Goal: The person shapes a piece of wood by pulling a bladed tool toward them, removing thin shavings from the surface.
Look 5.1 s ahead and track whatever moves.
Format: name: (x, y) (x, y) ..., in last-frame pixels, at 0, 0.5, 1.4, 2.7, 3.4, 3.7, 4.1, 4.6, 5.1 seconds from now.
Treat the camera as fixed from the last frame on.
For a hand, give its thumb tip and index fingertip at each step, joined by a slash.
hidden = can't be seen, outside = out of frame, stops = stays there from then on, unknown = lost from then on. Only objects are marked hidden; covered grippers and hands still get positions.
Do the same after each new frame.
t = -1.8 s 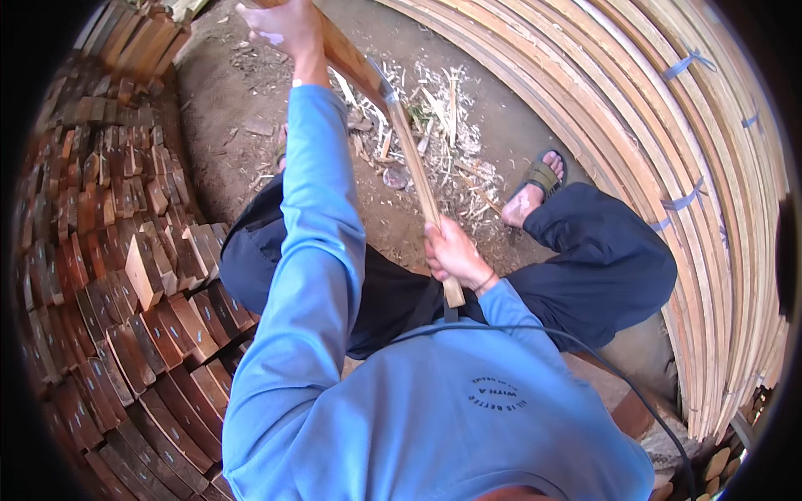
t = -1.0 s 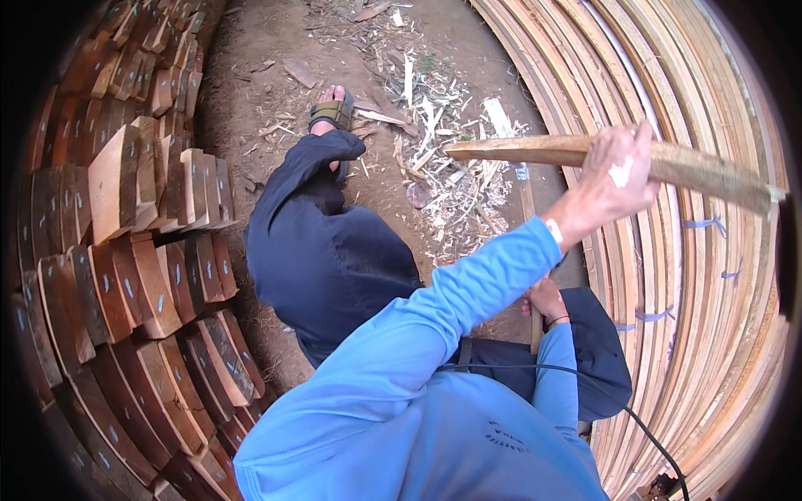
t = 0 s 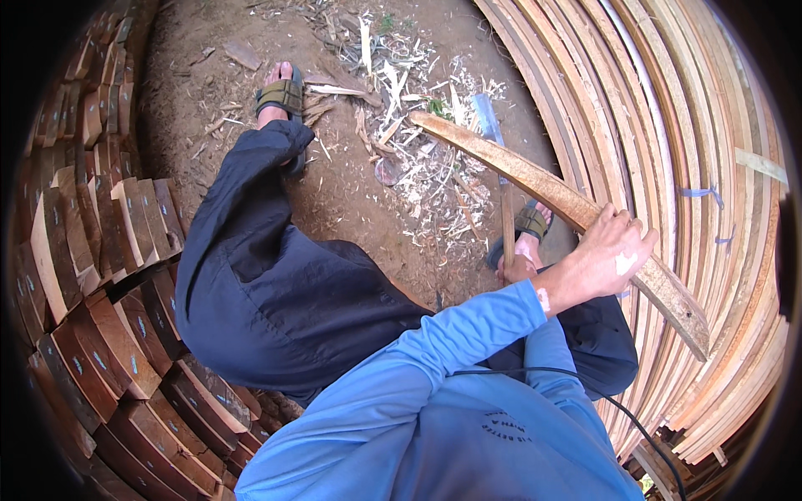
curved tapered wooden piece: (570, 205) (569, 203) (569, 204) (564, 215) (551, 235) (564, 212) (533, 113) outside (495, 0)
long-handled carving knife: (506, 203) (507, 202) (507, 203) (505, 206) (505, 214) (507, 203) (505, 179) (482, 191) (483, 191)
left hand: (629, 275)/(642, 239) (630, 272)/(643, 238) (632, 276)/(645, 236) (617, 275)/(635, 259) (602, 298)/(614, 290) (600, 274)/(626, 248) outside outside outside
right hand: (500, 267)/(504, 262) (501, 266)/(505, 261) (500, 267)/(504, 262) (503, 273)/(506, 267) (514, 279)/(518, 272) (513, 279)/(517, 270) (504, 228)/(509, 228) (483, 214)/(471, 224) (477, 228)/(469, 238)

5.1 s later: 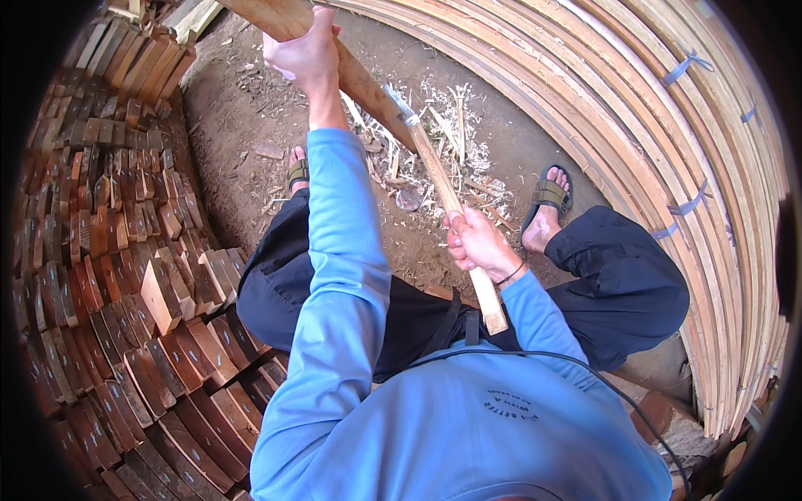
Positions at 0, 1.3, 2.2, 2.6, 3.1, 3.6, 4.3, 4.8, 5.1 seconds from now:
curved tapered wooden piece: (338, 63) (330, 54) (339, 46) (342, 55) (350, 54) (364, 43) (336, 49) stops
long-handled carving knife: (444, 185) (439, 188) (441, 190) (436, 185) (436, 196) (449, 191) (450, 205) (448, 195) (455, 200)
left hand: (326, 7)/(313, 11) (313, 5)/(293, 7) outside (318, 2)/(298, 8) outside/(295, 5) outside outside/(287, 4) outside outside
right hand: (452, 217)/(449, 227) (445, 219)/(444, 227) (445, 221)/(443, 228) (440, 215)/(438, 220) (442, 240)/(442, 248) (454, 232)/(454, 240) (456, 247)/(458, 257) (456, 238)/(454, 245) (461, 239)/(461, 244)

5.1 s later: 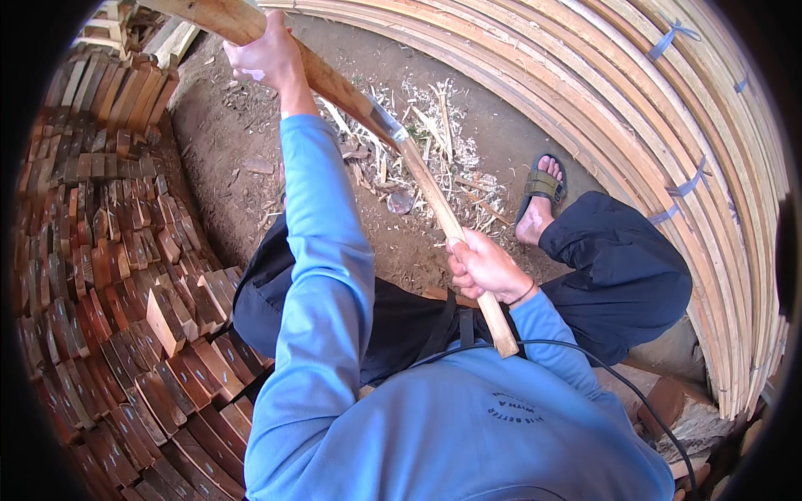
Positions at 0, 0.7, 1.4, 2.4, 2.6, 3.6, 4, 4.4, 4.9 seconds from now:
curved tapered wooden piece: (305, 60) (296, 68) (324, 57) (309, 67) (297, 64) (316, 72) (360, 77) (403, 67) (428, 112)
long-handled carving knife: (437, 200) (434, 205) (437, 191) (429, 198) (428, 202) (433, 196) (494, 181) (500, 162) (521, 174)
left hand: (277, 9)/(255, 17) (258, 13)/(234, 24) (290, 2)/(257, 12) (268, 14)/(244, 25) (264, 15)/(241, 25) (279, 9)/(251, 23) outside (439, 1)/outside (473, 67)/(455, 47)
right hand: (447, 240)/(448, 246) (443, 245)/(444, 252) (441, 223)/(443, 230) (434, 230)/(437, 239) (437, 245)/(440, 253) (442, 232)/(445, 238) (523, 217)/(525, 236) (548, 222)/(553, 239) (571, 238)/(570, 250)

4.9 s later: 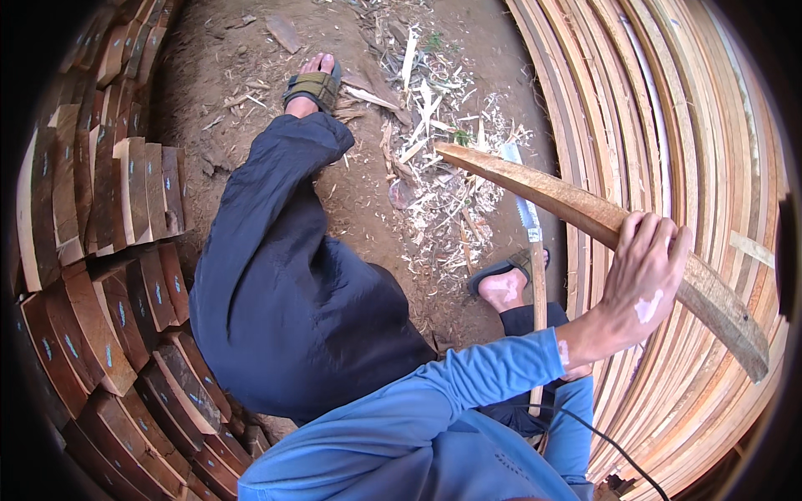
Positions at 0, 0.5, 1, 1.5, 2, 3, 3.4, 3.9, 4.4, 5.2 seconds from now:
curved tapered wooden piece: (599, 219) (598, 229) (593, 159) (520, 15) (545, 19) (550, 16) (531, 12) (564, 39) (547, 24) outside
long-handled carving knife: (538, 266) (536, 276) (539, 266) (510, 245) (495, 249) (490, 257) (484, 254) (479, 228) (479, 251) (463, 230)
left hand: (672, 262)/(677, 239) (664, 278)/(671, 255) (680, 179)/(682, 161) outside outside outside outside outside outside outside
right hand: (544, 340)/(538, 347) (545, 341)/(539, 348) (538, 323)/(529, 332) (509, 297)/(495, 302) (482, 299)/(477, 310) (473, 310)/(465, 318) (468, 313)/(458, 319) (460, 276)/(453, 283) (457, 310)/(452, 319) (447, 274)/(433, 279)

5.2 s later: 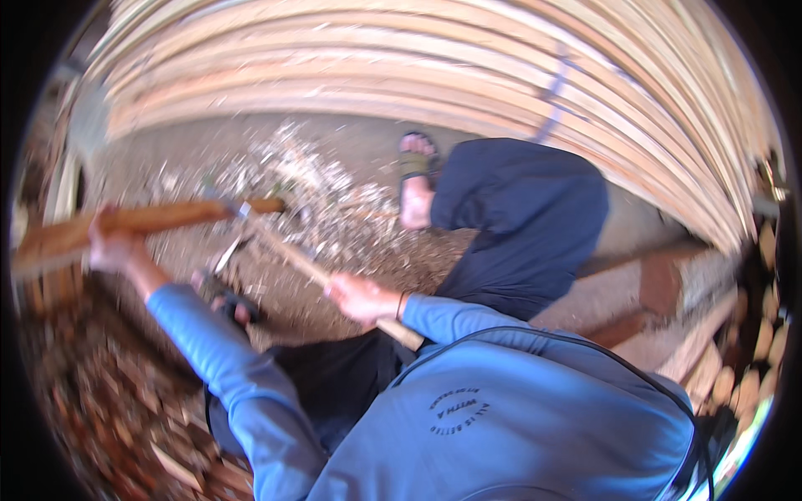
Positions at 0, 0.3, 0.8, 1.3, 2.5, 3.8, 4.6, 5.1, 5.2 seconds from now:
curved tapered wooden piece: (140, 220) (151, 230) (142, 217) (136, 207) (141, 212) (130, 227) (136, 229) (188, 210) (193, 212)
long-handled carving knife: (301, 261) (291, 256) (314, 262) (303, 243) (306, 244) (307, 254) (298, 253) (322, 248) (327, 251)
left hand: (98, 217)/(103, 211) (100, 218)/(106, 215) (99, 202)/(106, 200) (119, 194)/(124, 187) (112, 194)/(121, 188) (101, 218)/(103, 212) (106, 225)/(106, 219) (110, 180)/(115, 173) (104, 185)/(109, 177)
right hand: (328, 289)/(334, 296) (324, 282)/(324, 287) (328, 281)/(330, 289) (336, 269)/(343, 274) (338, 274)/(346, 282) (344, 290)/(351, 296) (326, 282)/(334, 286) (350, 274)/(360, 286) (362, 283)/(371, 293)

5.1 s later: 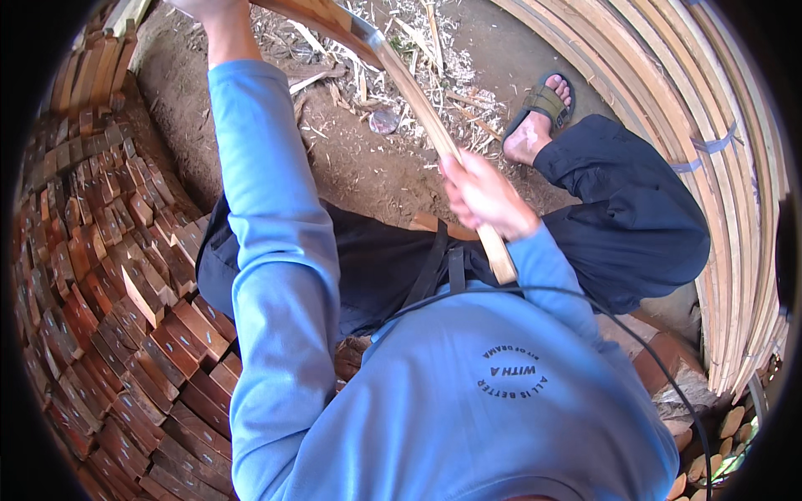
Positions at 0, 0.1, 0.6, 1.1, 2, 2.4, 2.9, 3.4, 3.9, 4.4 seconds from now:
curved tapered wooden piece: (294, 6) (299, 12) (319, 23) (230, 16) (211, 27) (210, 25) (229, 0) (214, 16) (228, 3) (209, 20)
long-handled carving knife: (429, 119) (433, 125) (415, 110) (399, 123) (403, 146) (403, 134) (399, 106) (406, 129) (388, 114) (401, 139)
left hand: outside outside outside (164, 1)/outside (158, 12)/(169, 6) (165, 12)/(176, 4) outside (166, 3)/outside outside (164, 6)/(173, 3)
right hand: (444, 162)/(446, 180) (452, 178)/(455, 194) (422, 149)/(426, 165) (413, 168)/(419, 184) (420, 198)/(423, 210) (420, 192)/(421, 203) (413, 154)/(419, 167) (425, 184)/(425, 194) (396, 167)/(401, 177) (419, 194)/(419, 205)

